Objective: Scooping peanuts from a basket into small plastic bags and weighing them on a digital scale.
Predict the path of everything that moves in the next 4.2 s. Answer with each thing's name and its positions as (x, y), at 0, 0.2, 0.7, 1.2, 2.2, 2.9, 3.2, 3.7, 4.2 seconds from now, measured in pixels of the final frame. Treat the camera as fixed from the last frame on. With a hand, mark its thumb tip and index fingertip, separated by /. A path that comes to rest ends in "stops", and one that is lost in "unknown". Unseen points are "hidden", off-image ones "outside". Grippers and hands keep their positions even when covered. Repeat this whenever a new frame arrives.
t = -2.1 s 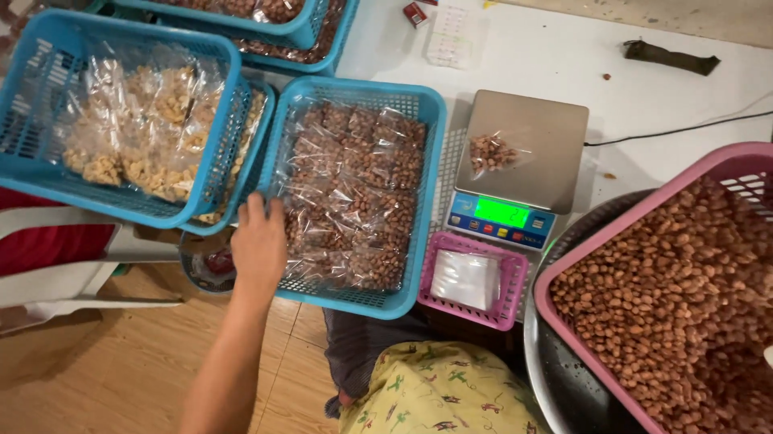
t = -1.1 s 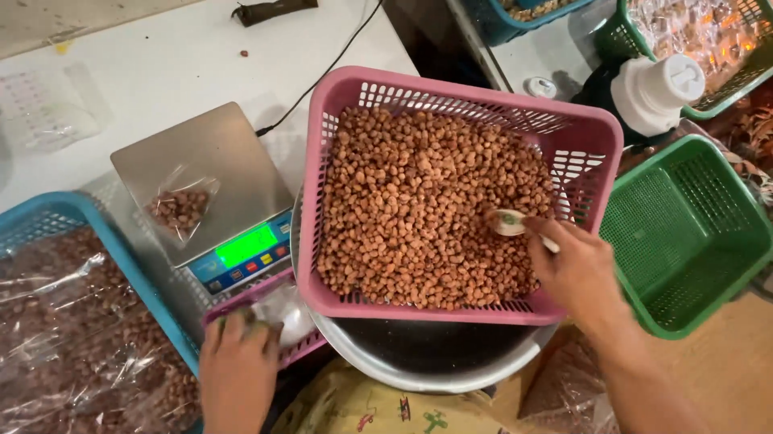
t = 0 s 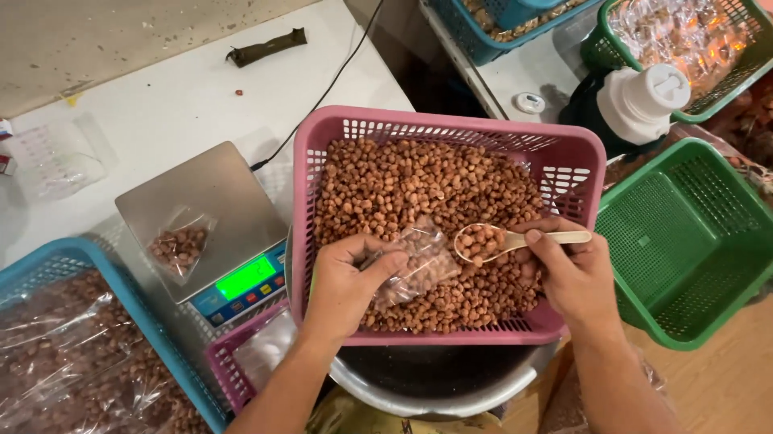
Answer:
cream plastic spoon: (513, 241) (512, 235) (547, 215) (479, 244) (510, 232) (521, 235) (487, 242) (479, 285) (478, 284)
small clear bag of peanuts: (180, 245) (180, 245) (180, 245) (180, 245) (180, 245) (180, 245) (197, 246) (437, 289) (442, 293)
small clear bag of peanuts: (415, 264) (432, 262) (435, 253) (353, 273) (394, 286) (146, 208) (160, 222) (182, 243) (182, 243)
left hand: (411, 261)/(407, 255) (422, 261)/(416, 252) (443, 282)/(436, 245) (372, 302)/(361, 254) (403, 308)/(399, 255) (168, 202)/(158, 194) (224, 248)/(153, 206) (441, 295)/(437, 241) (439, 289)/(447, 249)
right hand: (528, 233)/(520, 228) (523, 231)/(514, 224) (561, 229)/(553, 222) (493, 238)/(487, 236) (531, 237)/(526, 229) (542, 238)/(535, 226) (506, 246)/(499, 235) (488, 302)/(458, 287) (486, 301)/(455, 280)

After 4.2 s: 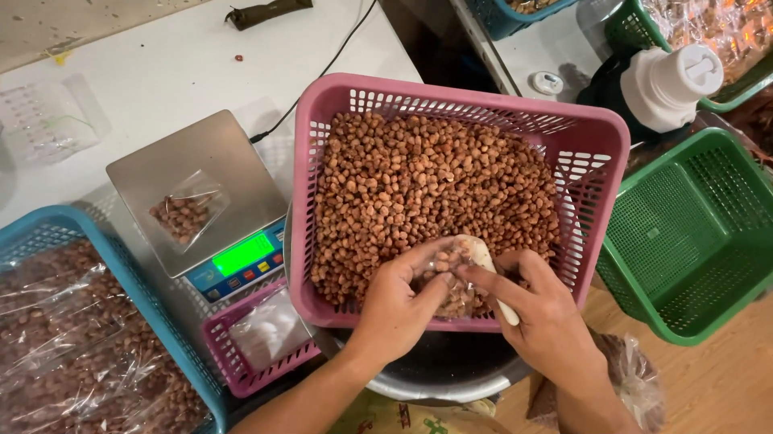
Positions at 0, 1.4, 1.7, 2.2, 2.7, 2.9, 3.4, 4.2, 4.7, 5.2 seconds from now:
cream plastic spoon: (488, 272) (510, 252) (499, 245) (492, 237) (485, 243) (491, 240) (495, 240) (480, 243) (474, 251) (464, 262)
small clear bag of peanuts: (449, 280) (416, 312) (162, 205) (195, 219) stops
small clear bag of peanuts: (182, 215) (182, 215) (182, 215) (127, 171) (303, 261) (371, 269) (380, 269) (386, 278) (388, 279) (381, 280)
left hand: (448, 276)/(457, 235) (405, 289)/(423, 282) (174, 178)/(183, 199) (152, 190)/(125, 164) (323, 292)/(259, 205) (380, 305)/(359, 222) (389, 298)/(376, 228) (394, 309)/(385, 240) (394, 308)/(384, 241) (393, 310)/(385, 252)
right hand: (495, 290)/(465, 267) (516, 275)/(505, 250) (515, 258)/(504, 238) (506, 246)/(499, 233) (499, 241)/(491, 234) (506, 234)/(493, 232) (510, 235)/(500, 228) (493, 244)/(482, 235) (483, 253)/(476, 243) (475, 272)/(467, 262)

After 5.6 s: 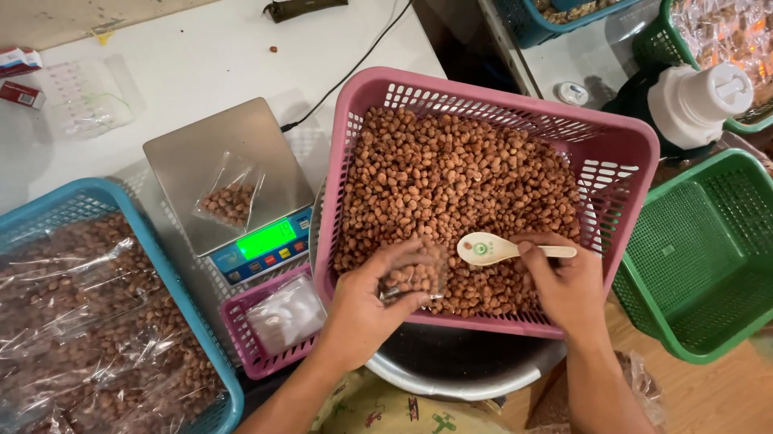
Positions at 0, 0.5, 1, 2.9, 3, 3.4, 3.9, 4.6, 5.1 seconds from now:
cream plastic spoon: (510, 250) (529, 246) (525, 249) hidden hidden hidden (563, 218) (545, 298) (528, 243)
small clear bag of peanuts: (230, 200) (230, 200) (230, 200) outside outside outside hidden hidden hidden
small clear bag of peanuts: (412, 274) (413, 277) (420, 282) (223, 189) stops
small clear bag of peanuts: hidden hidden hidden hidden hidden hidden hidden (286, 308) (269, 302)
left hand: (425, 305)/(421, 244) (427, 301)/(423, 242) (429, 308)/(432, 249) outside outside outside outside (279, 331)/(268, 331) (275, 319)/(249, 330)
right hand: (525, 246)/(512, 240) (542, 247)/(535, 239) (539, 245)/(531, 238) unknown

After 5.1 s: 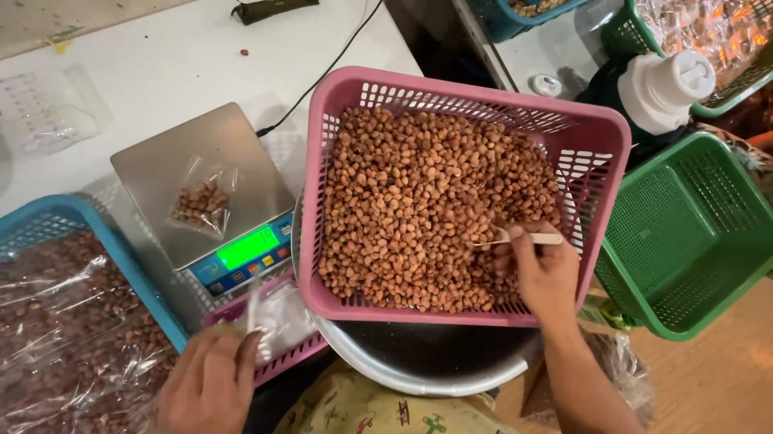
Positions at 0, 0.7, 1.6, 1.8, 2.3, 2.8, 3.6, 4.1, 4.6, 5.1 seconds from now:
cream plastic spoon: (513, 239) (557, 235) (500, 243) (504, 240) (564, 216) (543, 220) hidden hidden (523, 211) (531, 268)
small clear bag of peanuts: (202, 203) (202, 203) (202, 203) (202, 203) (202, 203) (202, 203) (21, 275) outside hidden hidden
small clear bag of peanuts: (257, 316) (461, 248) (401, 226) (391, 248) (437, 268) (415, 282) (190, 209) stops
left hand: (264, 333)/(237, 347) (450, 241)/(445, 238) (425, 257)/(410, 212) (410, 276)/(403, 240) (451, 295)/(451, 233) (412, 278)/(425, 263) (11, 262)/(12, 269) outside (213, 353)/(189, 347) (275, 338)/(259, 342)
right hand: (515, 232)/(508, 239) (582, 222)/(567, 219) (511, 242)/(510, 238) (519, 237)/(516, 238) (585, 216)/(579, 209) (571, 230)/(569, 221) unknown

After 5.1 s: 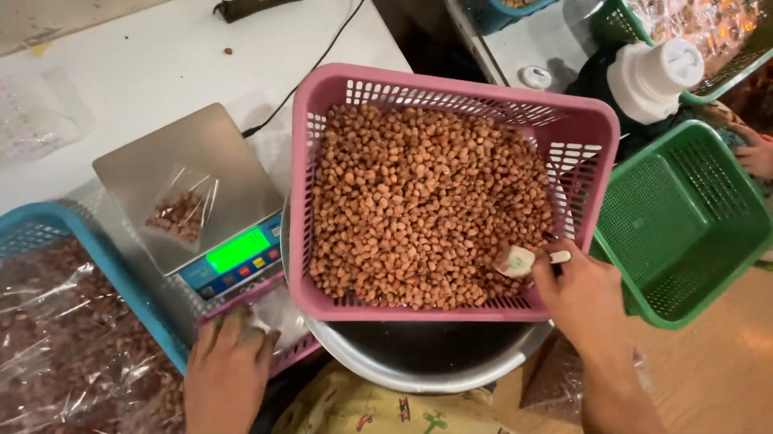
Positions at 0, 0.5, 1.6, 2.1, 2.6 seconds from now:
cream plastic spoon: (528, 260) (505, 240) (520, 213) (493, 228) (541, 203)
small clear bag of peanuts: (271, 316) (276, 306) (462, 234) (414, 203) (420, 248)
left hand: (273, 338)/(257, 342) (267, 316)/(256, 325) (470, 261)/(462, 222) (434, 241)/(417, 188) (425, 271)/(428, 228)
right hand: (537, 256)/(542, 259) (509, 229)/(501, 239) (534, 228)/(525, 222) (515, 223)/(511, 222) (557, 199)/(551, 197)

